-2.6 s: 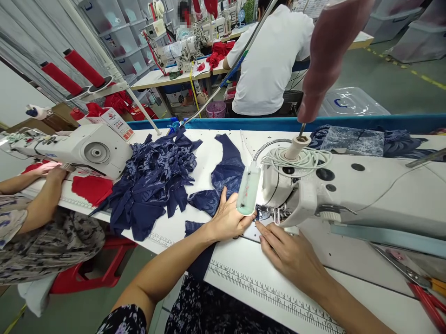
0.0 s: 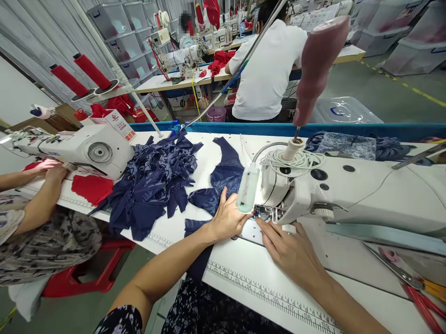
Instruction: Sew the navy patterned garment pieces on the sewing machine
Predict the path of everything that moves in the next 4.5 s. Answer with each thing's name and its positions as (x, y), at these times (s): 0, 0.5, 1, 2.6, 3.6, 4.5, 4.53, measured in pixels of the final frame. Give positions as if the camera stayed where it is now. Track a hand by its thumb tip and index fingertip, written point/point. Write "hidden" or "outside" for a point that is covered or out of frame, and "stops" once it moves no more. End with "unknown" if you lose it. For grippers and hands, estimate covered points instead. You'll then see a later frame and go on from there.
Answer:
navy patterned garment piece: (224, 184) (225, 183) (224, 183) (191, 201) (197, 242) (204, 252) (206, 253)
left hand: (252, 212)/(251, 213) (251, 220)/(255, 220) (247, 218)/(252, 220) (192, 196)/(191, 200) (188, 227)/(198, 227) (207, 254)/(211, 240) (210, 256)/(213, 240)

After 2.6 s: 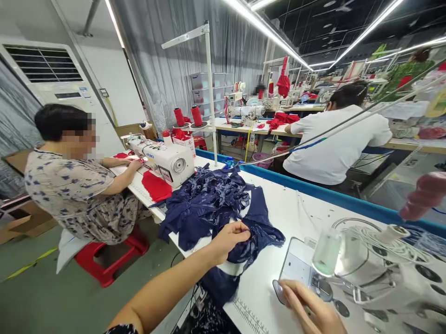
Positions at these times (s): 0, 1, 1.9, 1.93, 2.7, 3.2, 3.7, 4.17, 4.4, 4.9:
navy patterned garment piece: (249, 237) (251, 280) (258, 296) (260, 297) (264, 308) (265, 314) (264, 318) stops
left hand: (253, 232)/(248, 236) (247, 261)/(256, 265) (263, 299)/(268, 287) (265, 303)/(271, 288) (279, 290)/(286, 295) (277, 291)/(283, 296) (278, 293)/(287, 290) (280, 295)/(286, 299) stops

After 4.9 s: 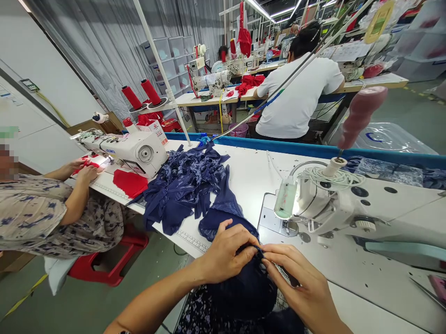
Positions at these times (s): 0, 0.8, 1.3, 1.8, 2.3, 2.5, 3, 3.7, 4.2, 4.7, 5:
navy patterned garment piece: (241, 269) (236, 270) (212, 189) (228, 210) (240, 203) stops
left hand: (254, 248)/(260, 249) (244, 264)/(245, 267) (231, 231)/(240, 234) (257, 249)/(265, 251) (274, 237)/(278, 240) (277, 235)/(281, 236) (276, 233)/(285, 234) (269, 234)/(283, 234) stops
right hand: (269, 263)/(265, 260) (268, 273)/(256, 275) (246, 217)/(235, 216) (288, 245)/(266, 234) (318, 254)/(296, 242) (318, 252)/(297, 244) (318, 251)/(310, 262) (301, 246)/(285, 234) (301, 248)/(284, 239) (302, 248)/(286, 240) (298, 249)/(284, 238)

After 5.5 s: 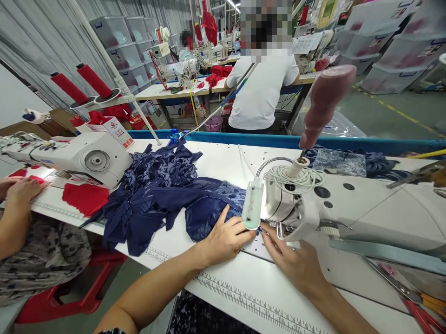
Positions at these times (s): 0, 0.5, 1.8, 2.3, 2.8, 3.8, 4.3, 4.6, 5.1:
left hand: (241, 237)/(257, 232) (243, 237)/(255, 233) (240, 236)/(253, 233) (240, 236)/(254, 233) (240, 237)/(255, 233) (246, 235)/(256, 234) (248, 233)/(255, 230) stops
right hand: (277, 239)/(265, 235) (276, 239)/(260, 233) (266, 243)/(257, 234) unknown

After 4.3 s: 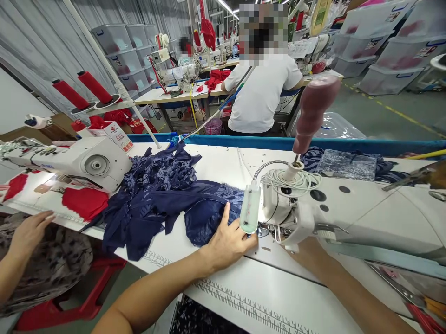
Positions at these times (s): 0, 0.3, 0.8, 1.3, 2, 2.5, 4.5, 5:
navy patterned garment piece: (211, 209) (211, 208) (211, 208) (211, 206) (204, 206) (204, 220) stops
scissors with red and yellow handles: (411, 298) (411, 298) (411, 298) (411, 298) (411, 298) (411, 298) (411, 298) (344, 289)
left hand: (247, 237)/(255, 233) (248, 236)/(257, 231) (246, 233)/(256, 232) (243, 227)/(251, 227) (233, 236)/(243, 230) (230, 252)/(236, 248) (248, 244)/(246, 241) (245, 244)/(243, 245)

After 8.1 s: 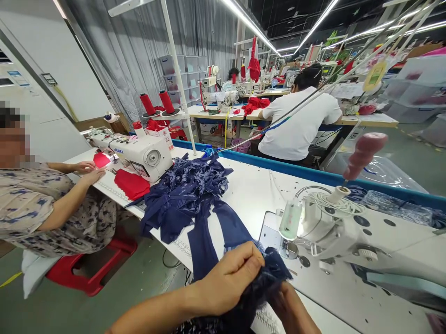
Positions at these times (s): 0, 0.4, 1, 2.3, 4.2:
navy patterned garment piece: (247, 274) (262, 291) (259, 287) (254, 290) hidden
left hand: (264, 259)/(258, 277) (264, 285)/(261, 286) (263, 284)/(261, 281) (271, 301)/(257, 291) unknown

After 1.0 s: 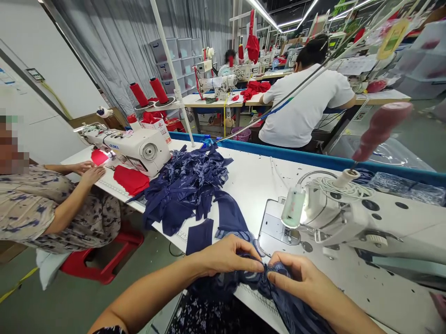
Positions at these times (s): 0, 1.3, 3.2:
left hand: (265, 271)/(264, 268) (274, 287)/(260, 277) unknown

